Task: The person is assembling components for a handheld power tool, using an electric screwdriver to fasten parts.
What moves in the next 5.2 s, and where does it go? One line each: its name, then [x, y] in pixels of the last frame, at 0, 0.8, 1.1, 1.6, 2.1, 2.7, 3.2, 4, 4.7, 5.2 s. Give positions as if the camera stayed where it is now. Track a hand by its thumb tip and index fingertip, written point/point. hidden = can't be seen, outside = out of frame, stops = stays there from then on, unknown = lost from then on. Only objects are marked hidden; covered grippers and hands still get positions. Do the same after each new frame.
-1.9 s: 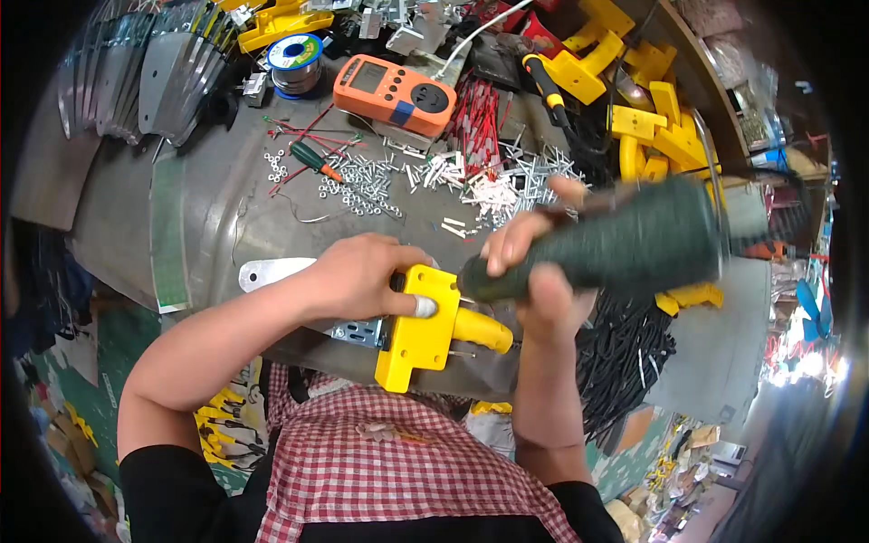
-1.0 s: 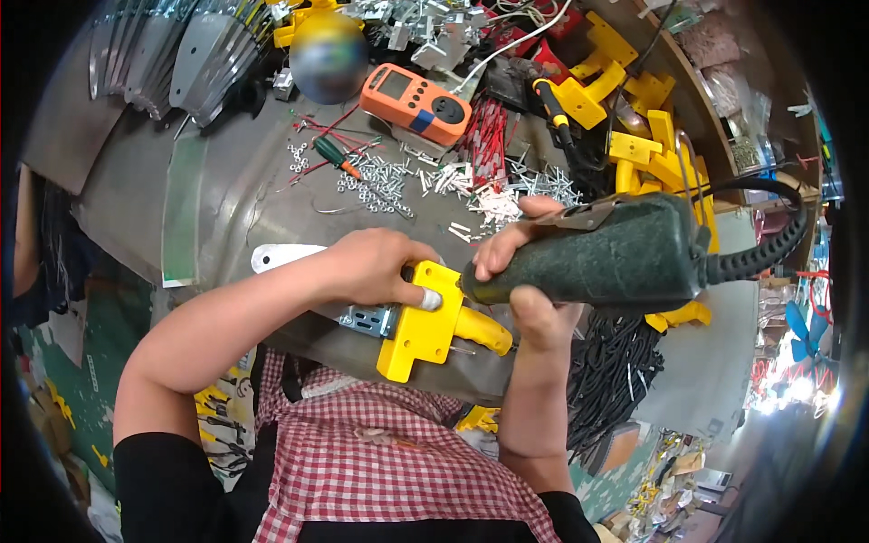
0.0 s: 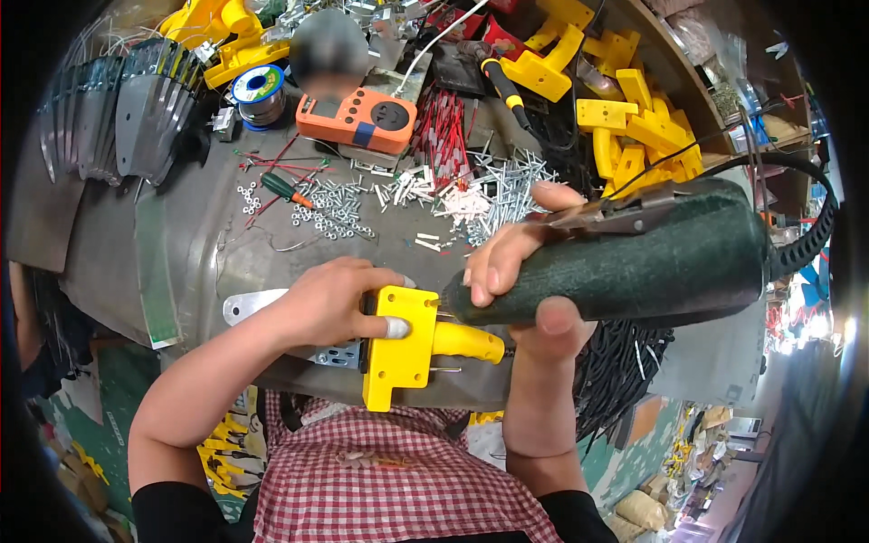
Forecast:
dark green electric screwdriver: [618, 269] [583, 292] [590, 270] [612, 264] [585, 283] [564, 275] [575, 301] [498, 361] [412, 467] [462, 451]
yellow pipe welding tool with metal plate and cord: [398, 342] [399, 343] [398, 344] [396, 344] [397, 346] [405, 344] [389, 364] [402, 358] [414, 331] [413, 314]
left hand: [402, 334]/[401, 284] [397, 337]/[399, 287] [395, 338]/[399, 287] [393, 337]/[398, 286] [396, 338]/[401, 289] [407, 333]/[404, 286] [404, 349]/[399, 302] [419, 348]/[423, 307] [425, 324]/[433, 272] [417, 310]/[425, 255]
right hand: [541, 316]/[533, 177] [471, 357]/[478, 237] [469, 365]/[489, 247] [552, 348]/[532, 187] [603, 346]/[527, 180] [602, 336]/[530, 224] [572, 384]/[496, 251] [499, 383]/[505, 241] [402, 462]/[461, 213] [467, 504]/[473, 360]

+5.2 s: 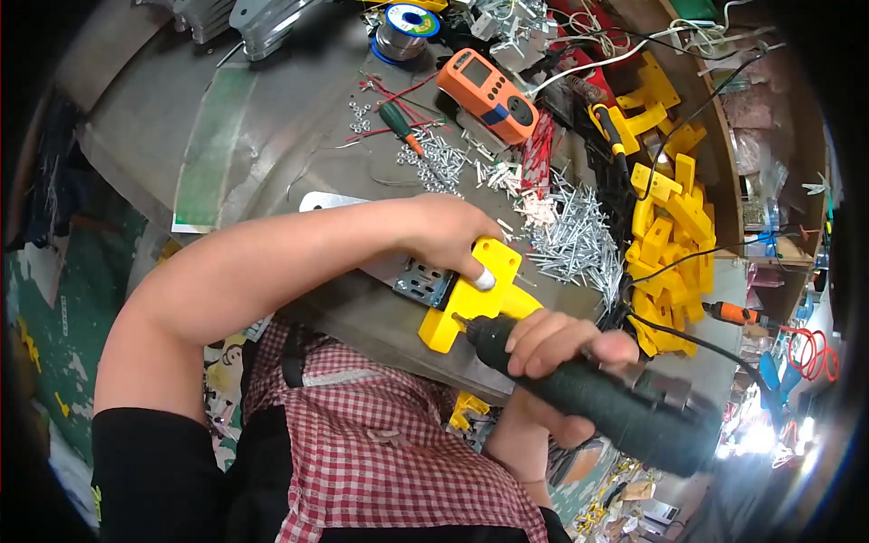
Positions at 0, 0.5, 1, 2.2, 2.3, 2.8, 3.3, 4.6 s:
dark green electric screwdriver: [597, 394] [558, 408] [639, 413] [665, 337] [658, 330] [650, 352] [650, 352] [628, 339]
yellow pipe welding tool with metal plate and cord: [470, 291] [472, 291] [467, 295] [458, 290] [462, 293] [453, 291] [457, 295] [475, 325]
left hand: [482, 287]/[495, 242] [485, 287]/[496, 245] [478, 287]/[490, 243] [464, 288]/[482, 237] [455, 293]/[483, 238] [442, 291]/[468, 235] [437, 298]/[472, 230] [452, 308]/[495, 254]
right hand: [584, 449]/[613, 321] [521, 461]/[541, 334] [615, 491]/[686, 329] [668, 340]/[670, 325] [636, 340]/[662, 339] [516, 265]/[549, 219] [498, 318]/[543, 271] [610, 355]/[641, 341]

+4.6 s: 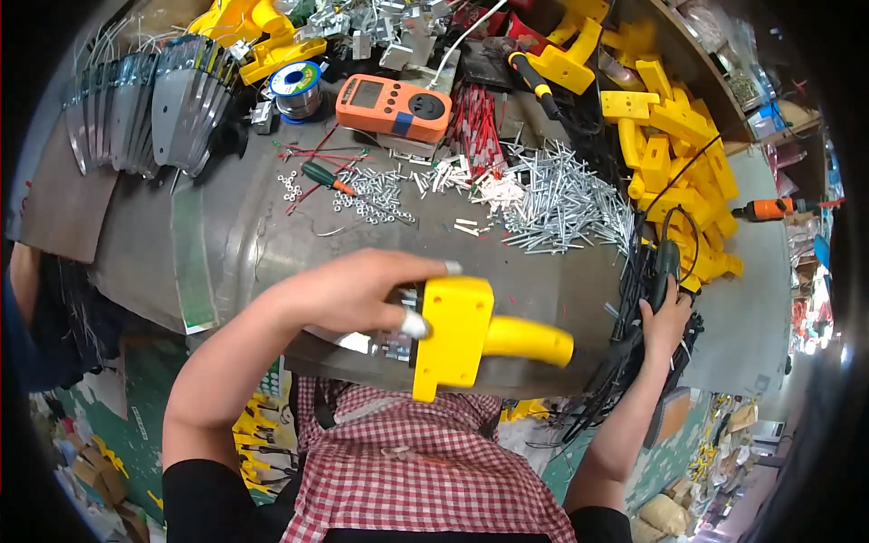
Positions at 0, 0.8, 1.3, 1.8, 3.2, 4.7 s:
dark green electric screwdriver: [663, 278] [593, 301] [582, 309] [586, 312] [575, 310] [606, 324]
left hand: [419, 324]/[449, 256] [398, 332]/[428, 278] [407, 339]/[426, 283] [404, 337]/[436, 281] [377, 310]/[370, 303] [388, 312]/[398, 290]
right hand: [648, 302]/[676, 276] [652, 285]/[628, 258] [643, 290]/[622, 264] [639, 298]/[619, 272] [632, 299]/[615, 273] [659, 312]/[642, 282]

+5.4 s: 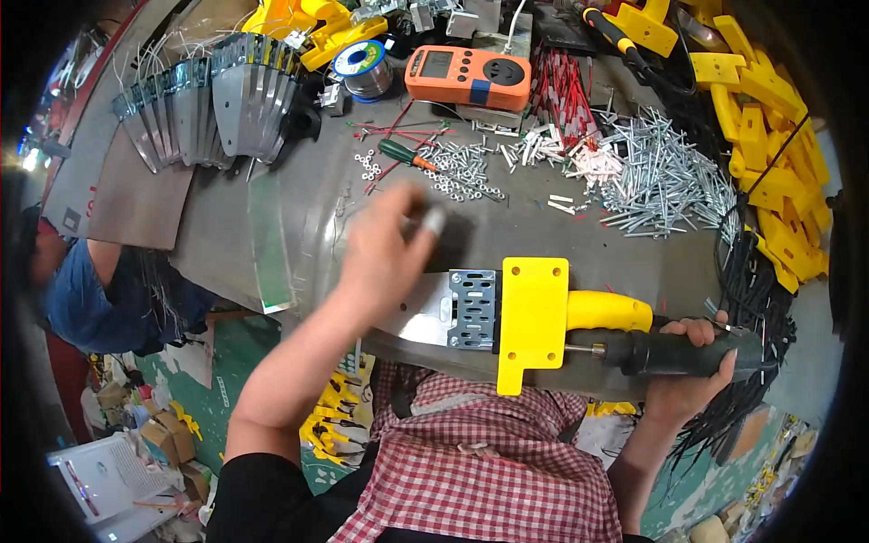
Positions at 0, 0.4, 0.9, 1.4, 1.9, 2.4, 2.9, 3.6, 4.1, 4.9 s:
left hand: [428, 228]/[424, 200] [415, 203]/[424, 192] [457, 350]/[456, 353] [464, 353]/[463, 353] [468, 355]/[472, 339] [470, 351]/[474, 337] [469, 349]/[477, 336] [471, 347]/[473, 335] [469, 345]/[475, 334] [458, 344]/[467, 334]

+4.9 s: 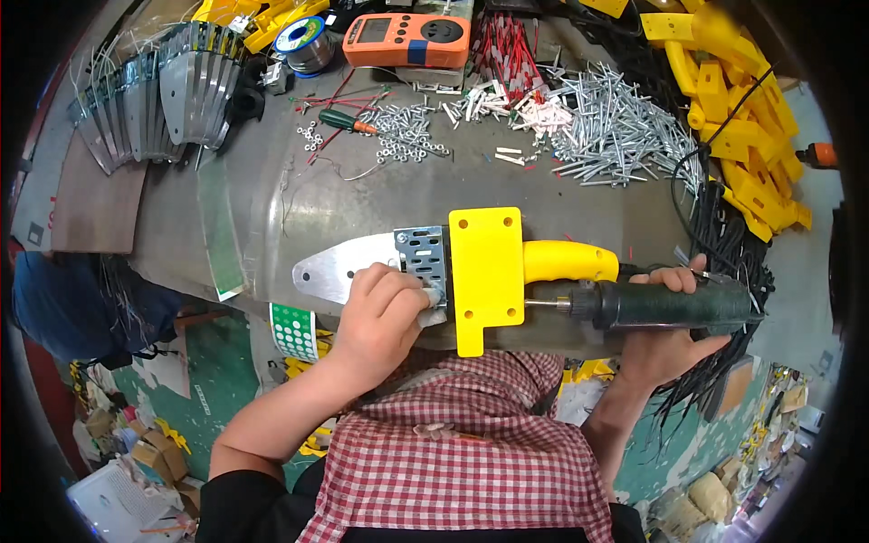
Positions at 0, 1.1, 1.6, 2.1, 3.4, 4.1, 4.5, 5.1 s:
dark green electric screwdriver: [661, 305] [650, 301] [645, 303] [680, 295] [624, 331] [642, 310] [680, 300] [655, 235]
yellow pipe welding tool with metal plate and cord: [483, 269] [494, 268] [495, 270] [490, 272] [468, 284] [476, 278] stops
left hand: [417, 313]/[425, 300] [428, 315]/[432, 301] [439, 321]/[436, 305] [408, 276]/[413, 216] [411, 331]/[414, 316] [415, 329]/[417, 313] [426, 324]/[425, 309] [417, 268]/[426, 237]
right hand: [735, 337]/[704, 256] [702, 291]/[689, 261] [702, 296]/[692, 263] [735, 300]/[716, 241] [675, 333]/[667, 296] [700, 310]/[691, 264] [720, 294]/[709, 264] [706, 231]/[686, 199]

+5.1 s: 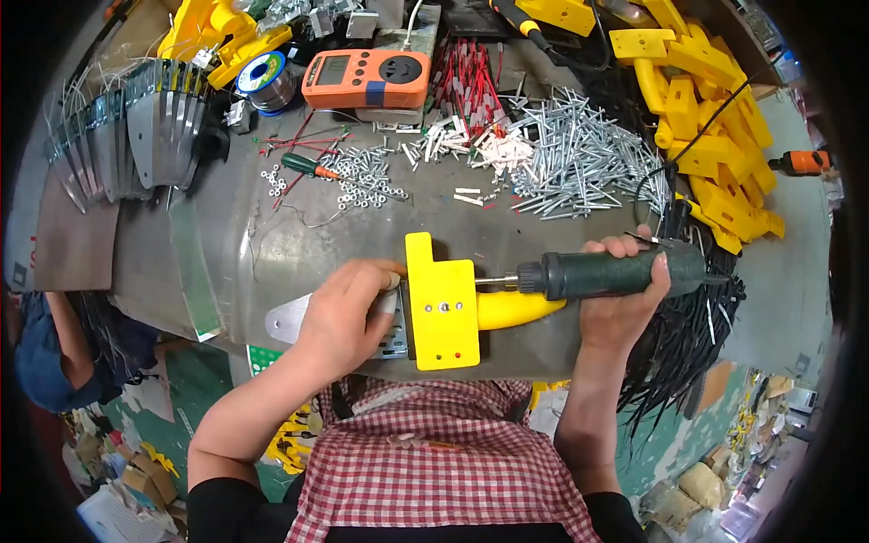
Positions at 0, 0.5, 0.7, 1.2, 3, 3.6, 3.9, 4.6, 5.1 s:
dark green electric screwdriver: [608, 273] [602, 276] [618, 277] [741, 286] [741, 286] [741, 286] [741, 286] hidden hidden
yellow pipe welding tool with metal plate and cord: [440, 311] [440, 312] [442, 314] [433, 316] [321, 247] [289, 240] stops
left hand: [381, 309]/[387, 282] [383, 308]/[390, 285] [385, 307]/[394, 282] [386, 371]/[399, 283] [340, 339]/[302, 282] [278, 271]/[252, 232] [228, 289]/[206, 255] [137, 352]/[113, 376] [135, 337]/[97, 377]
right hand: [664, 260]/[646, 228] [656, 262]/[641, 235] [687, 261]/[665, 232] [685, 315]/[694, 293] [421, 45]/[430, 39] [402, 60]/[423, 52] [417, 62]/[432, 39] [242, 137]/[216, 128] [243, 135]/[224, 113]

